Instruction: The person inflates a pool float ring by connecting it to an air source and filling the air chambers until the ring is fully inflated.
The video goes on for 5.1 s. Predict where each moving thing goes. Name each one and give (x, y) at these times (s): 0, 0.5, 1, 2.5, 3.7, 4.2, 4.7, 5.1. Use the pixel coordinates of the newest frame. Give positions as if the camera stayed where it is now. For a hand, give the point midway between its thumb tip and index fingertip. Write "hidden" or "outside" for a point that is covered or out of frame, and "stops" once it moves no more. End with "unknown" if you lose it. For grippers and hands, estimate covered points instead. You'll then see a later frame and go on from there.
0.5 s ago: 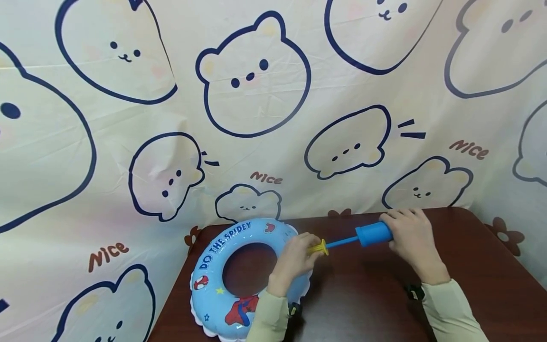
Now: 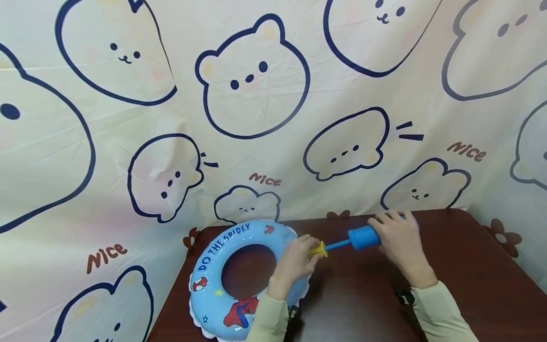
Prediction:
blue hand air pump with yellow nozzle: (365, 237) (348, 245) (365, 236) (351, 239) (359, 236) (348, 244) (357, 237) (375, 229)
right hand: (368, 233) (342, 243) (369, 231) (352, 235) (362, 230) (343, 241) (358, 233) (385, 221)

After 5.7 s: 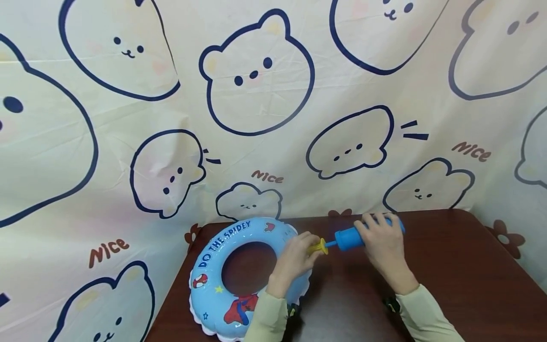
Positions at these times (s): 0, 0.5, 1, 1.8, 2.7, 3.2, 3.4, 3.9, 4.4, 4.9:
blue hand air pump with yellow nozzle: (356, 237) (349, 242) (372, 230) (367, 232) (357, 235) (378, 228) (381, 228) (359, 237) (349, 243) (370, 232)
right hand: (354, 232) (344, 238) (380, 223) (372, 223) (358, 231) (388, 220) (389, 221) (360, 230) (345, 239) (378, 225)

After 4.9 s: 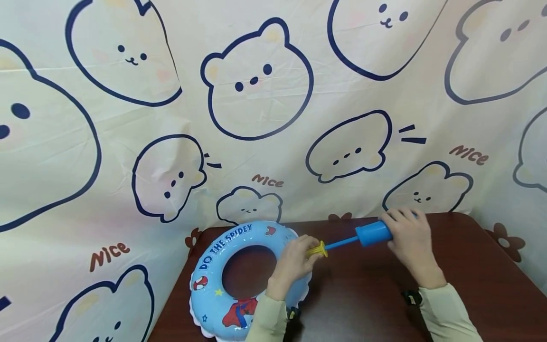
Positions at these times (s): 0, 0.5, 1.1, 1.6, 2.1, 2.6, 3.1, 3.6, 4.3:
blue hand air pump with yellow nozzle: (370, 235) (374, 233) (351, 245) (357, 238) (380, 229) (368, 235) (354, 243) (356, 239) (375, 232)
right hand: (377, 228) (383, 226) (346, 240) (359, 234) (392, 222) (371, 229) (348, 239) (356, 235) (382, 225)

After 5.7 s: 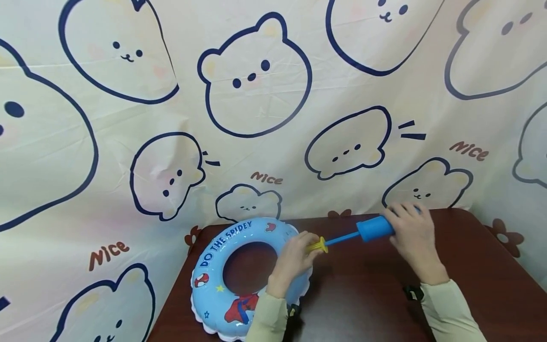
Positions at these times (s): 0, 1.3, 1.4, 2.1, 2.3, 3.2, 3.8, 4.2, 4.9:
blue hand air pump with yellow nozzle: (372, 230) (351, 242) (349, 242) (373, 229) (377, 228) (350, 242) (362, 234) (377, 230) (363, 235)
right hand: (379, 223) (347, 240) (344, 241) (382, 222) (388, 221) (346, 239) (365, 228) (388, 221) (366, 228)

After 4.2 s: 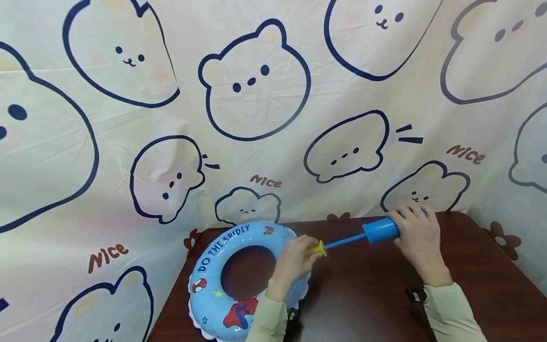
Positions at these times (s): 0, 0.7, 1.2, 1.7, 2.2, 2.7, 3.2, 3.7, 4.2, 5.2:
blue hand air pump with yellow nozzle: (375, 232) (362, 238) (348, 245) (367, 235) (382, 231) (373, 232) (350, 243) (350, 244) (372, 233) (363, 237)
right hand: (386, 223) (365, 231) (343, 241) (372, 230) (395, 223) (379, 225) (347, 239) (347, 241) (379, 225) (364, 231)

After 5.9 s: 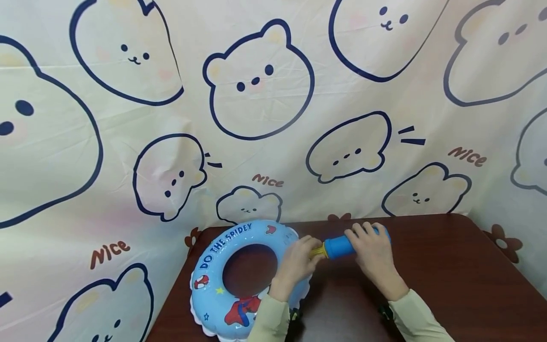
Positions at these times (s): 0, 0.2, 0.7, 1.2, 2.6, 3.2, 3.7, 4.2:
blue hand air pump with yellow nozzle: (349, 245) (358, 238) (381, 231) (362, 238) (371, 234) (348, 245) (367, 234) (367, 234)
right hand: (346, 242) (360, 235) (391, 224) (364, 232) (377, 227) (344, 241) (369, 230) (369, 228)

